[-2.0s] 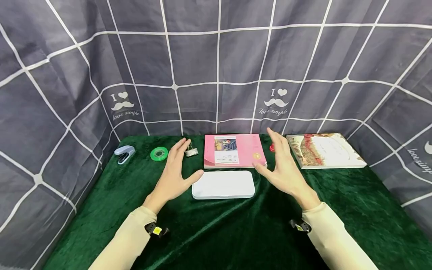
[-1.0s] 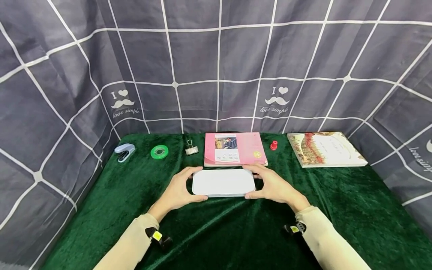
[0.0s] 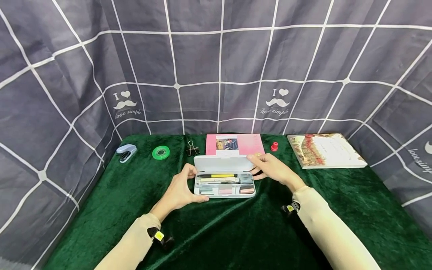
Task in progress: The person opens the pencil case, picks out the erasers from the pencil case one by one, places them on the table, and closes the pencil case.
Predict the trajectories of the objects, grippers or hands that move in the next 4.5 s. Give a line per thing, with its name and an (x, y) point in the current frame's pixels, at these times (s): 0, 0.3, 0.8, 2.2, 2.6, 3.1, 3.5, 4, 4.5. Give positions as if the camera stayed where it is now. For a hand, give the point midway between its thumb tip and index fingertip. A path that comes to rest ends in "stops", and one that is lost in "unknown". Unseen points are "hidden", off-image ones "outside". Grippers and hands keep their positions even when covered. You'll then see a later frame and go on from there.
blue-gray rectangular eraser: (246, 176) (246, 176) hidden (296, 175) stops
light blue rounded eraser: (246, 181) (246, 181) (246, 181) (246, 181) (246, 181) (245, 181) (250, 178) (298, 176) (299, 186)
right hand: (249, 161) (257, 160) (244, 178) (296, 177) (286, 168) (248, 181) (254, 177) (301, 178) (302, 188)

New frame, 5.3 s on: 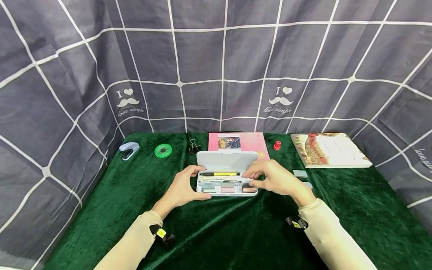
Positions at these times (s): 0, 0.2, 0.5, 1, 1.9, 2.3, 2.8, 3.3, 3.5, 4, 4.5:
black eraser: (248, 185) (248, 186) (248, 186) (257, 176) (274, 173) hidden hidden hidden hidden (274, 173) (274, 173)
salmon pink eraser: (249, 190) (249, 190) (249, 190) (249, 190) (249, 190) (249, 190) (247, 189) (249, 184) (259, 175) (277, 179) (277, 186)
right hand: (248, 181) (246, 189) (247, 189) (260, 175) (275, 175) (266, 168) (248, 189) (251, 185) (261, 177) (279, 180) (278, 189)

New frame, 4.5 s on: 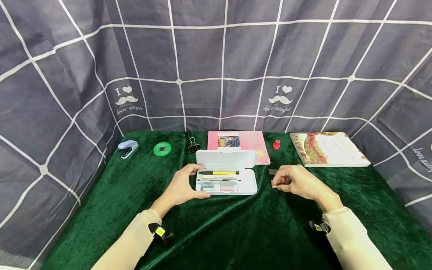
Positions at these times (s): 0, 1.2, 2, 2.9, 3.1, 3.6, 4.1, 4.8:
gray rectangular eraser: (227, 184) (227, 184) (227, 185) (247, 170) (273, 169) (310, 192) (307, 199) (310, 203)
right hand: (277, 188) (227, 186) (225, 188) (252, 171) (276, 171) (314, 193) (309, 201) (286, 185)

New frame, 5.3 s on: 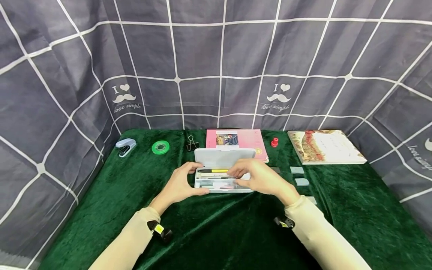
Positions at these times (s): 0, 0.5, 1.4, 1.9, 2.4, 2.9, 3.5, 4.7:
pale pink eraser: (226, 186) (225, 186) (280, 178) (315, 209) (313, 216) stops
light blue rounded eraser: (207, 183) (207, 183) (207, 183) (207, 183) (207, 183) (207, 183) (207, 183) (217, 173)
right hand: (234, 179) (226, 189) (283, 180) (317, 211) (314, 220) (293, 196) (222, 170) (221, 173)

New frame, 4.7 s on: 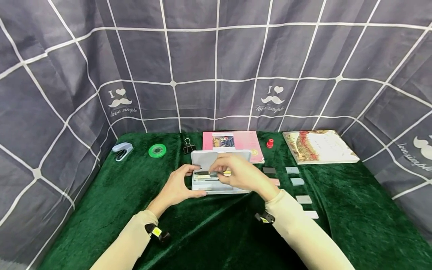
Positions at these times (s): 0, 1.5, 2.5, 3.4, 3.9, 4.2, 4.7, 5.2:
light blue rounded eraser: (213, 174) (276, 198) stops
pale gray-green eraser: (204, 188) (204, 188) (203, 189) (241, 174) (282, 194) (283, 210) (285, 216) hidden
right hand: (217, 175) (275, 197) (202, 192) (242, 176) (284, 196) (286, 212) (276, 205) (251, 149)

